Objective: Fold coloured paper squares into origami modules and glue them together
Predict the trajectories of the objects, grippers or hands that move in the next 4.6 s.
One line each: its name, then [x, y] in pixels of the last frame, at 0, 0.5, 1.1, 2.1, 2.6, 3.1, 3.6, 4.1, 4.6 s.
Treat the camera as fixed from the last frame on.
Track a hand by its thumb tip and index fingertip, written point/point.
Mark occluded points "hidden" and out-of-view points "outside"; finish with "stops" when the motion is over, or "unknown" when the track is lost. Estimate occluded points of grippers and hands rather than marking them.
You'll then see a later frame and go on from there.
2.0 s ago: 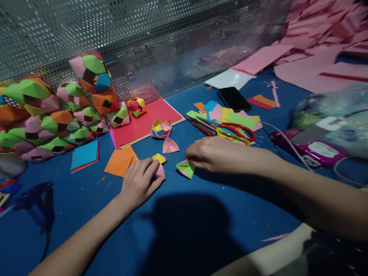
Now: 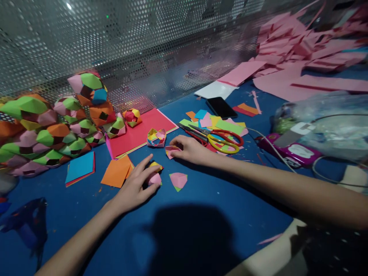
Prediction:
pink and green origami module: [178, 181] [178, 181] [179, 175] [174, 166] [170, 163] [170, 162] [171, 163] [170, 164] [177, 157]
pink and yellow origami module: [171, 152] [178, 162] [181, 160] [187, 152] [185, 155] [181, 158] [180, 159] [180, 161] [187, 153]
left hand: [157, 184]/[161, 168] [151, 174]/[155, 162] [178, 188]/[184, 175] [173, 177]/[171, 163] [169, 174]/[167, 160] [169, 173]/[167, 157] [170, 172]/[168, 157] [168, 174]/[168, 158] [155, 163]/[155, 154]
right hand: [171, 152]/[171, 149] [178, 172]/[177, 162] [186, 163]/[178, 159] [193, 157]/[184, 148] [190, 160]/[181, 152] [186, 163]/[177, 156] [183, 165]/[174, 157] [183, 170]/[173, 157] [189, 157]/[180, 151]

